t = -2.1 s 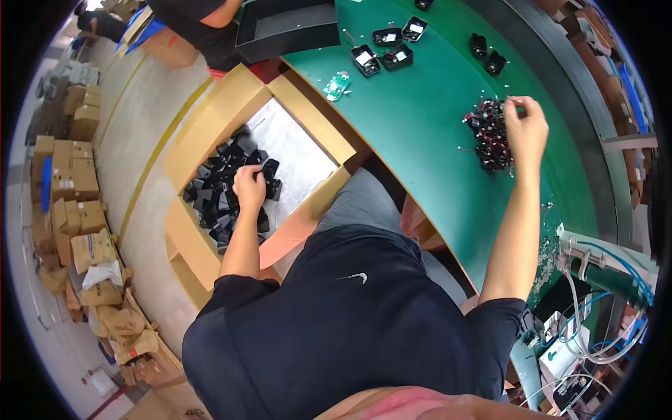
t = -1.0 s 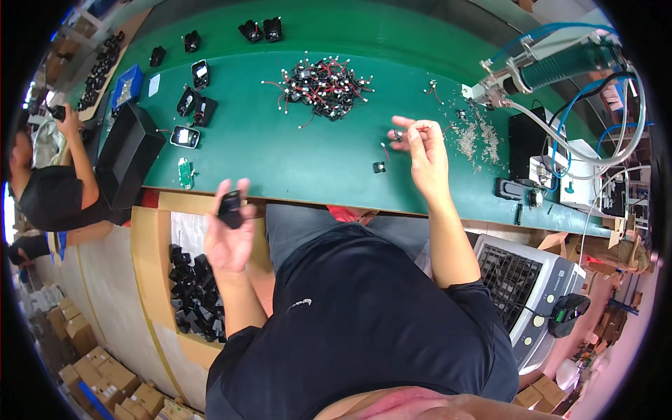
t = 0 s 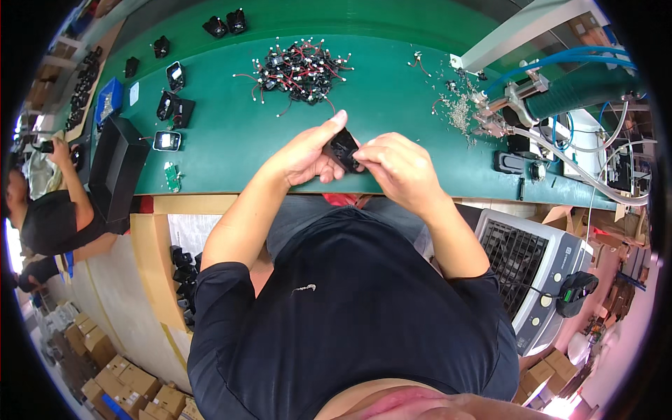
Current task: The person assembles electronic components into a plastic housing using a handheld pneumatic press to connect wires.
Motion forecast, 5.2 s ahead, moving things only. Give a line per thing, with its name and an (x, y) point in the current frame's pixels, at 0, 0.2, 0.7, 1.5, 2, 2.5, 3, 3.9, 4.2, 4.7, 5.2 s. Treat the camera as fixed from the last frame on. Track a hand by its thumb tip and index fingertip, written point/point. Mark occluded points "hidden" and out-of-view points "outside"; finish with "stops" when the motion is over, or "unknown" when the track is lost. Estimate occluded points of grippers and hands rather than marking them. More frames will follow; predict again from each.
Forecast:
black plastic housing: (343, 150) (342, 150) (357, 144) (376, 144) (389, 141) stops
green pneumatic tool: (572, 89) (572, 89) (572, 89) (572, 89) (545, 96) (510, 94) (508, 97) (514, 96) (509, 95) (507, 94) (540, 86)
small wired component: (357, 161) (349, 155) (361, 154) (377, 153) (389, 147) hidden hidden hidden hidden hidden hidden
left hand: (335, 107)/(355, 145) (341, 104)/(354, 147) (364, 172)/(364, 119) (379, 170)/(377, 120) (392, 166)/(389, 135) (394, 168)/(388, 144) (393, 167)/(388, 142) (392, 166)/(393, 132) (392, 167)/(392, 133) (393, 166)/(393, 131) (393, 166)/(385, 129)
right hand: (366, 159)/(364, 154) (358, 165)/(357, 157) (366, 156)/(365, 147) (433, 158)/(442, 139) (610, 108)/(566, 55) (557, 146)/(469, 53) (542, 144)/(460, 58) (549, 148)/(466, 59) (547, 145)/(463, 61) (541, 142)/(462, 63) (612, 140)/(523, 26)

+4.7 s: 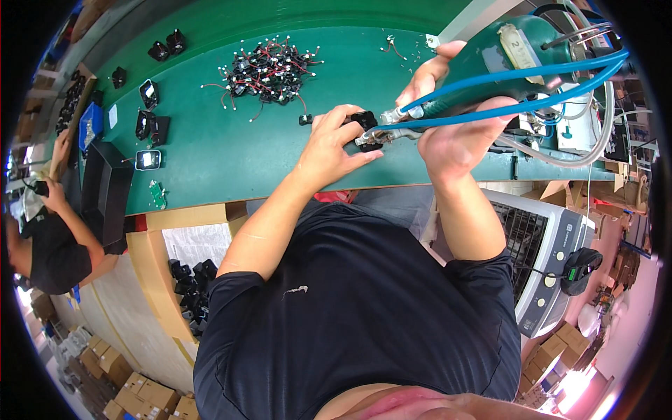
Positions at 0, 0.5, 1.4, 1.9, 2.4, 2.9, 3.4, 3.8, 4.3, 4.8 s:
black plastic housing: (365, 131) (367, 136) (366, 137) (340, 110) (253, 11) (211, 27) stops
black plastic housing: hidden hidden hidden hidden hidden hidden hidden (210, 237) (322, 167) (313, 169)
green pneumatic tool: (487, 69) (525, 60) (463, 62) (574, 53) outside stops
small wired component: (306, 120) (306, 120) (306, 120) (306, 120) (306, 120) (319, 125) (327, 135) (313, 162) (338, 157) hidden
left hand: (375, 157)/(371, 121) (375, 157)/(362, 121) (374, 159)/(364, 115) (350, 136)/(344, 82) (253, 24)/outside (160, 249)/(157, 246) (222, 267)/(211, 263) (196, 231)/(205, 211) (313, 99)/(345, 161) (310, 99)/(328, 162)
right hand: (527, 121)/(431, 41) (611, 115)/outside (505, 115)/(409, 36) unknown

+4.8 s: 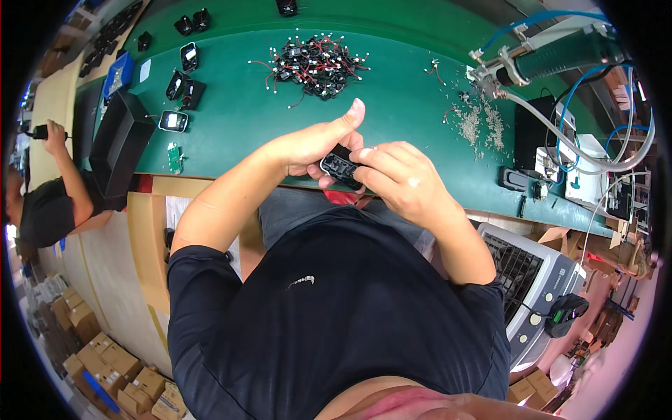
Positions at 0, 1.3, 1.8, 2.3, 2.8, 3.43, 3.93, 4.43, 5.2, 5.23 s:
black plastic housing: (342, 167) (377, 142) (385, 137) (385, 141) (385, 141) (386, 143) (385, 146) (374, 120) (298, 0) (298, 0)
green pneumatic tool: (562, 55) (562, 55) (562, 55) (546, 105) (511, 110) (531, 93) (494, 92) (586, 105) (580, 70) (580, 70)
left hand: (356, 100)/(356, 163) (373, 163)/(386, 113) (385, 161)/(389, 115) (388, 166)/(379, 144) (386, 167)/(389, 134) (389, 167)/(388, 121) (388, 167)/(388, 120) (374, 140)/(379, 82) (289, 48)/(291, 26) (266, 73)/(267, 54)
right hand: (367, 187)/(362, 173) (382, 157)/(381, 150) (547, 88)/(628, 126) (597, 165)/(510, 51) (549, 165)/(458, 87) (586, 178)/(491, 51) (532, 146)/(448, 66) (638, 157)/(582, 53) (353, 108)/(355, 92) (348, 108)/(349, 92)

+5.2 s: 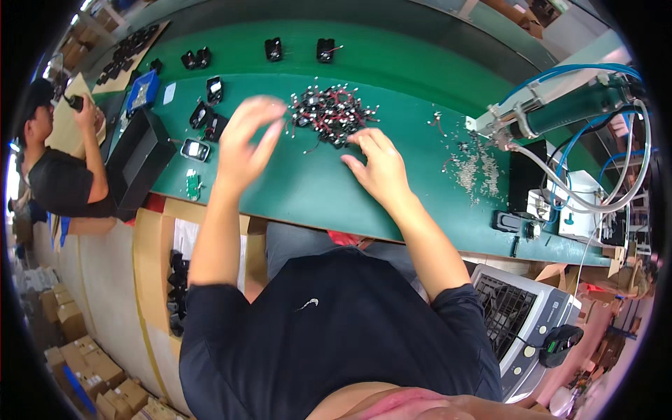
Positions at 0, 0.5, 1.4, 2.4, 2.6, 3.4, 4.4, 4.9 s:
black plastic housing: hidden hidden (168, 263) (356, 211) (354, 214) (361, 235) (374, 204) (390, 189)
small wired component: hidden (354, 140) (384, 195) (367, 214) (365, 216) hidden hidden (389, 196)
left hand: (278, 123)/(280, 105) (200, 275)/(194, 271) (174, 261)/(162, 264) (369, 233)/(363, 186) (367, 234)/(361, 196) (357, 238)/(375, 224) (371, 216)/(384, 181) (392, 212)/(397, 168)
right hand: (350, 159)/(352, 143) (355, 146)/(356, 137) (384, 209)/(385, 189) (373, 220)/(376, 220) (373, 220)/(376, 222) (366, 230)/(370, 232) (379, 214)/(382, 213) (558, 125)/(583, 118)

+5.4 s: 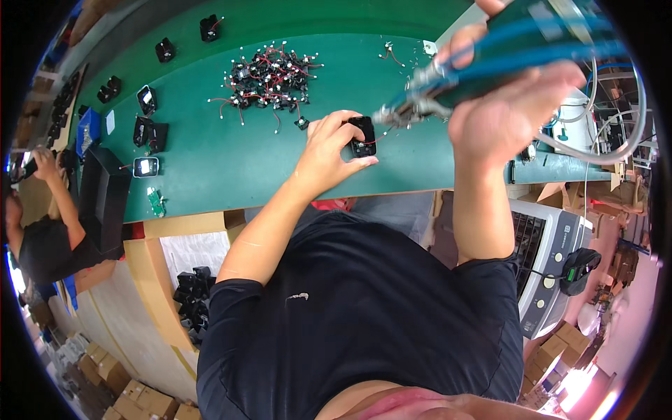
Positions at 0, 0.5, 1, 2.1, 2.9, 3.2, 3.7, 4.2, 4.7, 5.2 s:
black plastic housing: (362, 136) (362, 136) (360, 134) (399, 159) stops
green pneumatic tool: (509, 52) (503, 67) (493, 69) (582, 50) (584, 55) (581, 54) (579, 57) (582, 62) (589, 72) (587, 66)
left hand: (370, 163)/(361, 135) (372, 164)/(366, 129) (373, 164)/(362, 135) (419, 114)/(413, 106) (439, 114)/(434, 101) (444, 119)/(439, 107) (439, 112)/(443, 86) (440, 114)/(441, 105) (438, 126)/(444, 95) (439, 113)/(445, 101)
right hand: (583, 79)/outside (571, 135)/(452, 26) (563, 137)/(441, 34) unknown

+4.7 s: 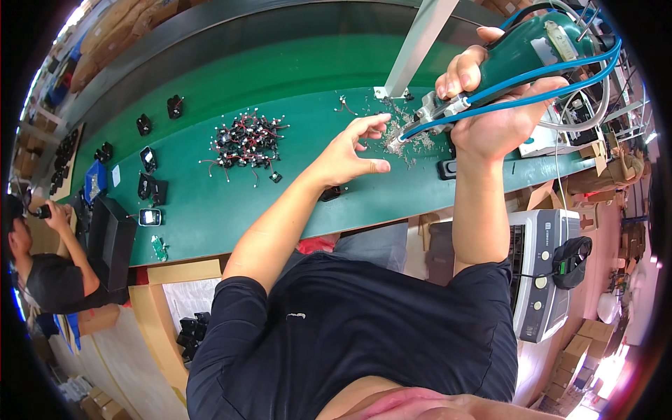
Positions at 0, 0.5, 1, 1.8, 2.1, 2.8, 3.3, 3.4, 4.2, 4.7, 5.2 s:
black plastic housing: (331, 192) (331, 192) (331, 192) (331, 192) (331, 192) (310, 183) stops
green pneumatic tool: (514, 63) (508, 57) (519, 69) (522, 73) (489, 79) (442, 81) (417, 79) (399, 92) (386, 104) (415, 84) (374, 100)
left hand: (390, 162)/(392, 133) (387, 150)/(392, 138) (401, 159)/(400, 149) (386, 159)/(387, 151) (358, 147)/(360, 139) (340, 202)/(329, 158) (341, 207)/(326, 186) (342, 206)/(326, 187) (340, 206)/(326, 184) (340, 205)/(327, 176) (343, 208)/(326, 164)
right hand: (570, 100)/(479, 30) (562, 96)/(465, 28) (571, 103)/(479, 34) (578, 117)/(483, 36) (537, 108)/(452, 57) (516, 109)/(404, 54) (519, 124)/(375, 53) (485, 128)/(358, 72) (430, 124)/(348, 91) (486, 105)/(368, 60) (415, 116)/(339, 87)

